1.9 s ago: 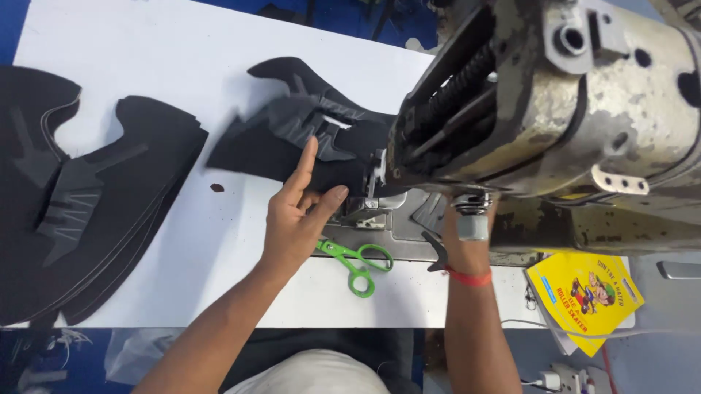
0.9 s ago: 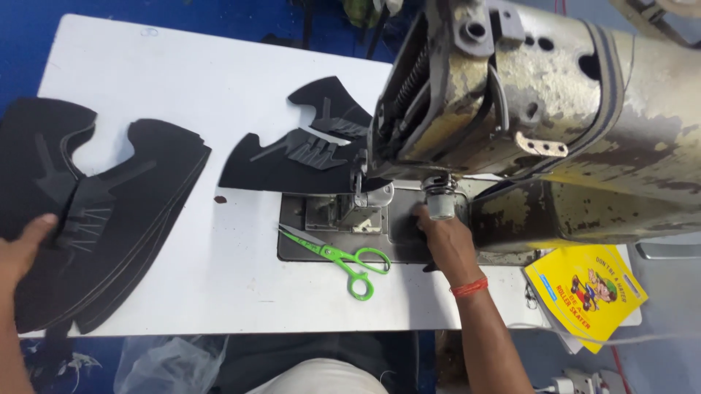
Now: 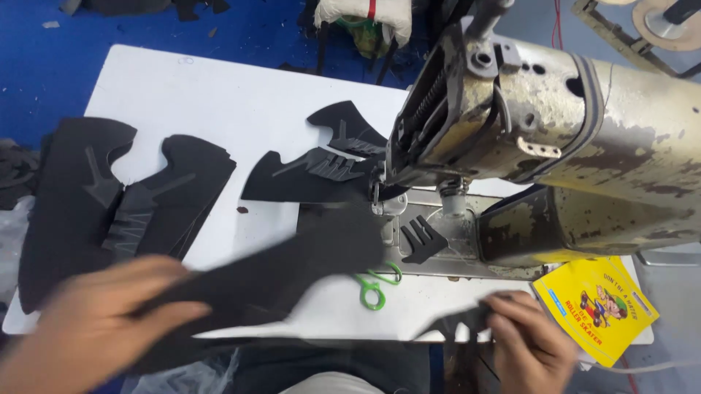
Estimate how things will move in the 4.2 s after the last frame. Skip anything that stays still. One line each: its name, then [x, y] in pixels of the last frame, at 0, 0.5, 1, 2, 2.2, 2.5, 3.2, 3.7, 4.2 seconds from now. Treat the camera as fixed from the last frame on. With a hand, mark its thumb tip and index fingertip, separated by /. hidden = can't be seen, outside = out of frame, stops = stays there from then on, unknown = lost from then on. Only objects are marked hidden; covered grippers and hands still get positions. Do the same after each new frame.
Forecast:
black shoe upper with grey trim: [246, 295] [389, 300] [365, 303] [380, 303] [379, 304] [378, 304] [377, 300] [376, 301] [377, 294]
grey pronged overlay piece: [460, 322] [385, 326] [361, 310] [369, 319] [366, 319] [367, 318] [365, 314] [364, 316] [359, 313]
left hand: [196, 317]/[195, 289] [382, 284]/[384, 276] [362, 294]/[353, 295] [369, 302]/[349, 306] [367, 301]/[347, 306] [367, 301]/[348, 303] [368, 298]/[347, 299] [369, 298]/[348, 299] [373, 289]/[358, 241]
right hand: [494, 321]/[495, 304] [413, 331]/[419, 306] [433, 301]/[439, 278] [423, 299]/[416, 276] [428, 300]/[417, 277] [429, 302]/[417, 278] [423, 300]/[418, 276] [393, 322]/[392, 310] [391, 319]/[390, 301]

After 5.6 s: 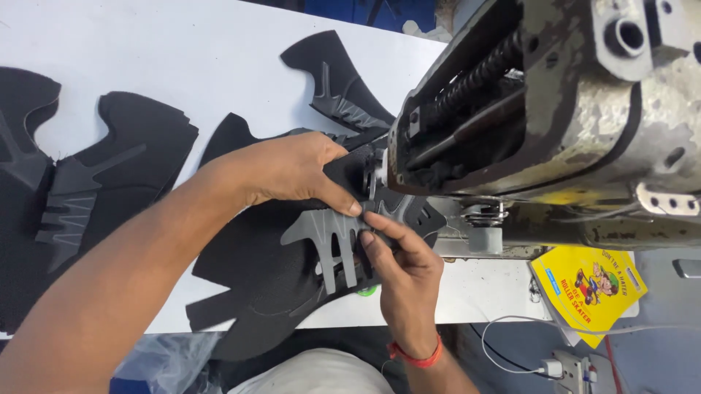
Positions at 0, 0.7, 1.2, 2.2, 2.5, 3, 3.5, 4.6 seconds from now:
black shoe upper with grey trim: [312, 235] [341, 218] [338, 213] stops
grey pronged overlay piece: [332, 235] [349, 224] [347, 204] [350, 217] [351, 217] [349, 218] [350, 210] [351, 207]
left hand: [351, 216]/[357, 197] [356, 200]/[343, 132] [353, 206]/[346, 141] [358, 208]/[349, 143] [361, 208]/[349, 143] [369, 212]/[348, 146] [367, 218]/[347, 143] [369, 219]/[345, 147]
right hand: [369, 241]/[369, 218] [395, 232]/[385, 217] [383, 209]/[382, 184] [383, 229]/[374, 205] [379, 220]/[380, 206] [379, 227]/[376, 213] [388, 228]/[393, 204] [389, 219]/[393, 198]

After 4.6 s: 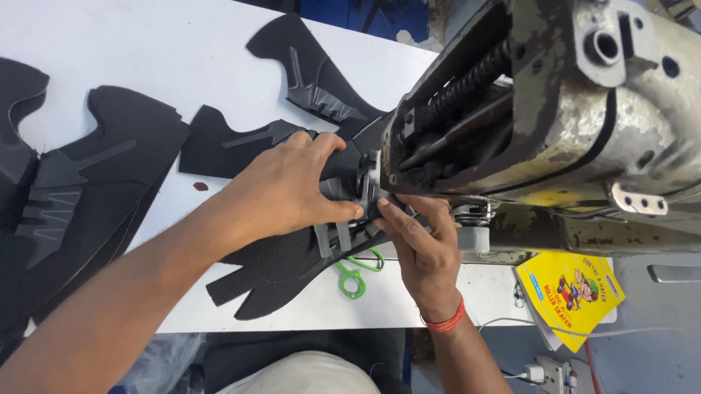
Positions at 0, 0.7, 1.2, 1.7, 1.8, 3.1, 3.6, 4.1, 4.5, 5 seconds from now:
black shoe upper with grey trim: [307, 114] [307, 114] [307, 114] [307, 114] [307, 114] [307, 114] [215, 141] [203, 175] [203, 72] hidden
black shoe upper with grey trim: [329, 212] [329, 193] [321, 194] [322, 194] [322, 194] [324, 190] [331, 185] [331, 185] [331, 185] [377, 212]
grey pronged overlay piece: [340, 210] [338, 190] [335, 188] [355, 222] [354, 220] [355, 216] [368, 215] stops
green-handled scissors: [350, 268] [350, 268] [350, 268] hidden hidden hidden [308, 247] [327, 290] [302, 263] [353, 275]
left hand: [357, 221]/[334, 151] [352, 209]/[336, 129] [345, 190]/[339, 115] [335, 226]/[330, 227] [334, 224]/[333, 226] [332, 222]/[334, 225] [282, 183]/[274, 153] [281, 186]/[285, 192] [242, 132]/[241, 134] [351, 150]/[358, 100]
right hand: [377, 222]/[380, 201] [380, 205]/[383, 185] [319, 303]/[311, 303] [448, 233]/[458, 215] [431, 228]/[425, 207] [398, 255]/[370, 223] [364, 295]/[358, 275] [320, 302]/[343, 275] [322, 279]/[323, 261] [470, 242]/[504, 204]

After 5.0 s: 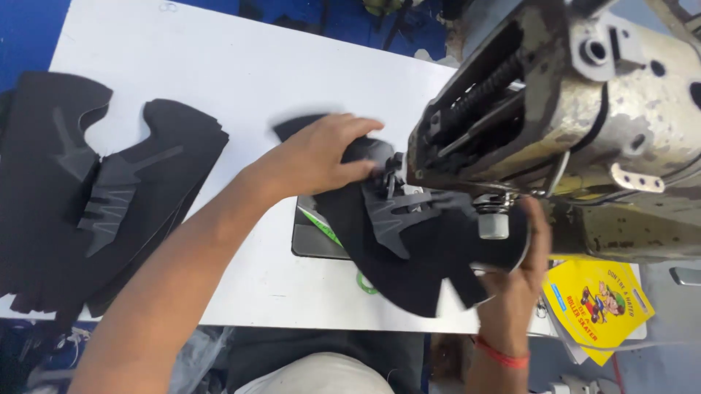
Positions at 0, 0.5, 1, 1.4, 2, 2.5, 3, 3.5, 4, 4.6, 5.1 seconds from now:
black shoe upper with grey trim: [400, 219] [380, 227] [376, 226] [367, 210] [375, 202] [371, 200] [370, 207] [364, 214] [359, 218] stops
grey pronged overlay piece: [394, 217] [392, 211] [386, 211] [388, 205] [390, 223] [380, 219] [371, 219] [378, 211] [368, 211] stops
left hand: [378, 160]/[386, 115] [384, 216]/[359, 165] [367, 205]/[351, 153] [371, 179]/[382, 131] [399, 157]/[400, 153] [413, 156]/[411, 151] [393, 155]/[406, 114] [373, 226]/[371, 168] [367, 208]/[367, 173] [364, 208]/[368, 175] [378, 212]/[364, 179]
right hand: [489, 251]/[523, 215] [447, 229]/[412, 200] [446, 228]/[404, 199] [427, 239]/[402, 206] [415, 246]/[402, 216] [418, 237]/[410, 215] [423, 200]/[417, 201] [408, 229]/[410, 204] [394, 218]/[395, 195] [392, 219]/[391, 208] [394, 233]/[384, 218]

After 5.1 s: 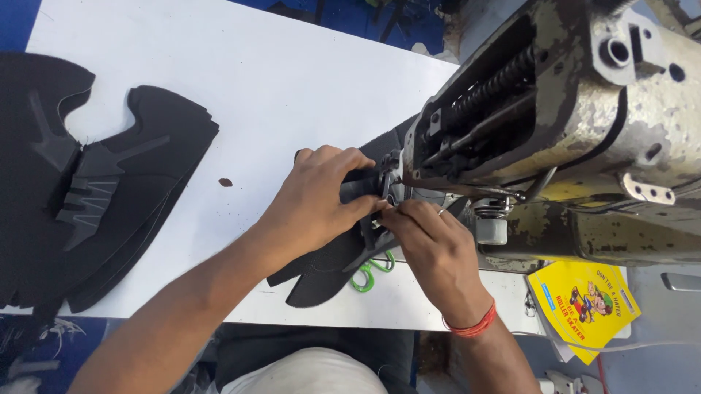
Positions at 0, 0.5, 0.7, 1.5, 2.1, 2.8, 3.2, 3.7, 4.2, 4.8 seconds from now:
black shoe upper with grey trim: [359, 214] [361, 210] [360, 209] [364, 205] [366, 199] [371, 196] [371, 200] [366, 198] [365, 200] [365, 188]
grey pronged overlay piece: [370, 208] [370, 203] [369, 202] [372, 195] [370, 186] [376, 185] [375, 187] [380, 206] [377, 202] [379, 192]
left hand: [381, 206]/[367, 171] [383, 214]/[370, 168] [383, 215]/[370, 168] [382, 213]/[374, 163] [382, 210]/[387, 148] [380, 196]/[400, 139] [379, 200]/[405, 132] [372, 222]/[371, 204] [371, 213]/[371, 200] [378, 213]/[376, 196]
right hand: [397, 227]/[388, 212] [399, 223]/[403, 200] [400, 221]/[404, 197] [403, 215]/[410, 194] [410, 208]/[413, 190] [407, 209]/[414, 190] [343, 288]/[336, 279] [476, 235]/[491, 225] [430, 222]/[405, 191] [438, 215]/[405, 184]

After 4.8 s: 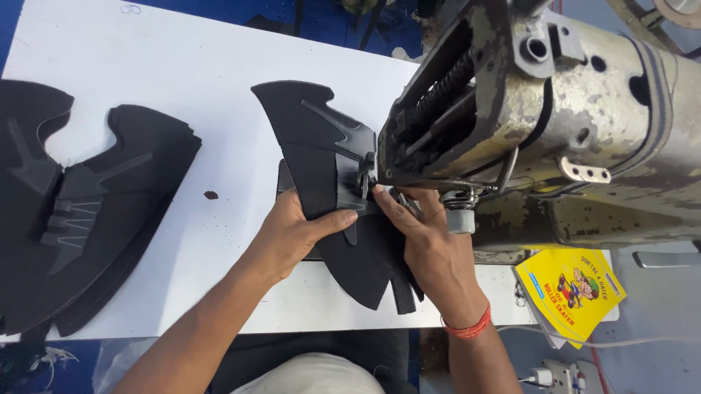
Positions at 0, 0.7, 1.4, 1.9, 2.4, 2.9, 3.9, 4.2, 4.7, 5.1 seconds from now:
black shoe upper with grey trim: [340, 194] [343, 191] [332, 212] [333, 190] [359, 189] [360, 191] [354, 217] [345, 212] stops
grey pronged overlay piece: [353, 197] [358, 205] [368, 214] [359, 199] [370, 206] [367, 206] [367, 196] [349, 192] [346, 190] [351, 187]
left hand: [353, 217]/[352, 201] [341, 188]/[334, 176] [370, 235]/[374, 231] [357, 220]/[354, 205] [353, 188]/[356, 174] [364, 179]/[352, 152] [349, 192]/[338, 143] [351, 209]/[341, 165] [347, 212]/[342, 167] [343, 199]/[342, 168]
right hand: [411, 216]/[375, 188] [430, 263]/[436, 229] [468, 196]/[479, 173] [438, 230]/[441, 227] [370, 291]/[374, 272] [346, 300]/[348, 277] [391, 225]/[391, 211] [378, 217]/[376, 197] [370, 224]/[364, 203] [372, 228]/[365, 203]

